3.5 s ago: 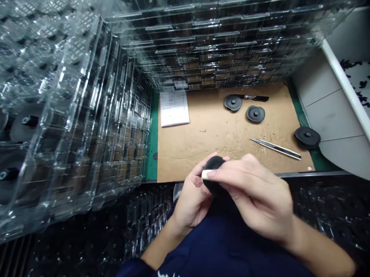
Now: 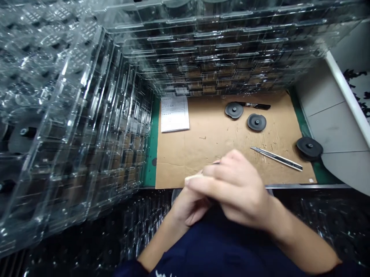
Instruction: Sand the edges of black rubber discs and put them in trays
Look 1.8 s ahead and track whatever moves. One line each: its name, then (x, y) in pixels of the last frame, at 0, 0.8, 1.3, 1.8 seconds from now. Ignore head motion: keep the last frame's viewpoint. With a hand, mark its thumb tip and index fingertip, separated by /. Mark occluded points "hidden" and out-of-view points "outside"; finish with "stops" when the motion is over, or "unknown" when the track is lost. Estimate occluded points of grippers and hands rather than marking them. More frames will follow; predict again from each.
black rubber disc: hidden (192, 174) (185, 183) (207, 196)
cream sanding wedge: hidden (141, 192) (202, 161) (204, 173)
left hand: (211, 176)/(216, 171) (195, 177)/(197, 158) (171, 190)/(186, 162) (203, 225)/(186, 186)
right hand: (217, 175)/(199, 175) (192, 178)/(180, 173) (223, 157)/(220, 150) (225, 184)/(220, 174)

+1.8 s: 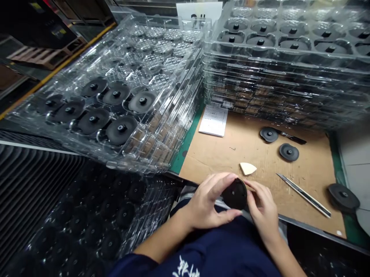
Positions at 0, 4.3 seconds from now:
right hand: (248, 193)/(244, 182) (75, 169)/(69, 155)

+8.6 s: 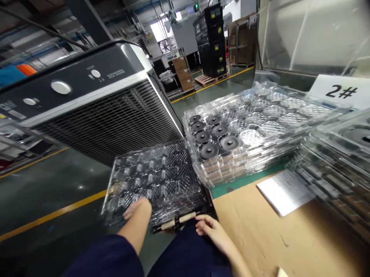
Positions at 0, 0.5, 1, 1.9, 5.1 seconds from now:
empty clear plastic tray: hidden (91, 220) (147, 189) (161, 186) (162, 177)
right hand: (199, 218)/(196, 217) (160, 185)/(165, 171) (181, 169)/(185, 166) (186, 168)/(189, 157) unknown

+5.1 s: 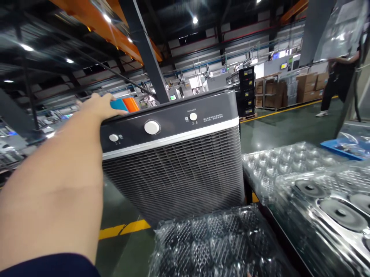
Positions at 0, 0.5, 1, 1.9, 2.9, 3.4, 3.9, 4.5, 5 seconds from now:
blue and orange tape dispenser: (120, 106) hidden hidden (251, 221) (250, 218) stops

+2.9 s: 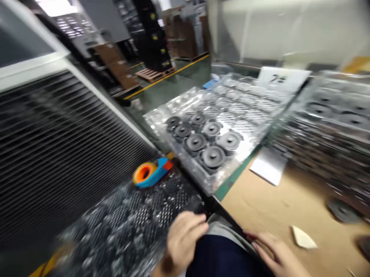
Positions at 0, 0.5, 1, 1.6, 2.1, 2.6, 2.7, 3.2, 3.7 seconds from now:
cream sanding wedge: (302, 238) (302, 238) (302, 238) (302, 238) (295, 225) (279, 215) (289, 208) (291, 208) (294, 229)
black rubber disc: hidden hidden hidden (322, 244) (287, 198) (286, 197) (286, 197) (288, 198) (301, 219)
left hand: (193, 226)/(205, 219) outside unknown
right hand: (254, 245)/(242, 235) outside unknown

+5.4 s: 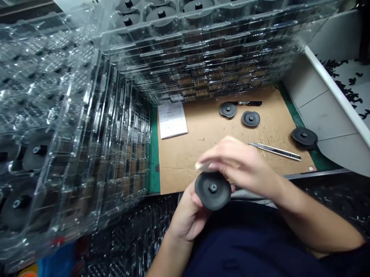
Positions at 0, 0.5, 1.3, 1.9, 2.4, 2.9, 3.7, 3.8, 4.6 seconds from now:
cream sanding wedge: (203, 165) (224, 165) (187, 175) (205, 167) (231, 188) (229, 181) (214, 174) (207, 206) (242, 176)
black rubber disc: (213, 189) (199, 170) (199, 168) (204, 180) (202, 189) (198, 179) (199, 188) (196, 191) (199, 184)
left hand: (199, 197)/(211, 172) (185, 171)/(193, 155) (201, 178)/(193, 159) (199, 184)/(199, 162) (186, 195)/(200, 169) (183, 180)/(197, 167) (199, 196)/(190, 170) (192, 195)/(190, 170) (183, 191)/(193, 166)
right hand: (214, 169)/(200, 170) (223, 169)/(218, 163) (204, 180)/(190, 170) (222, 180)/(206, 174) (231, 181)/(224, 180) (232, 179)/(225, 174) (227, 195)/(211, 187) (227, 203)/(207, 193) (243, 178)/(235, 168)

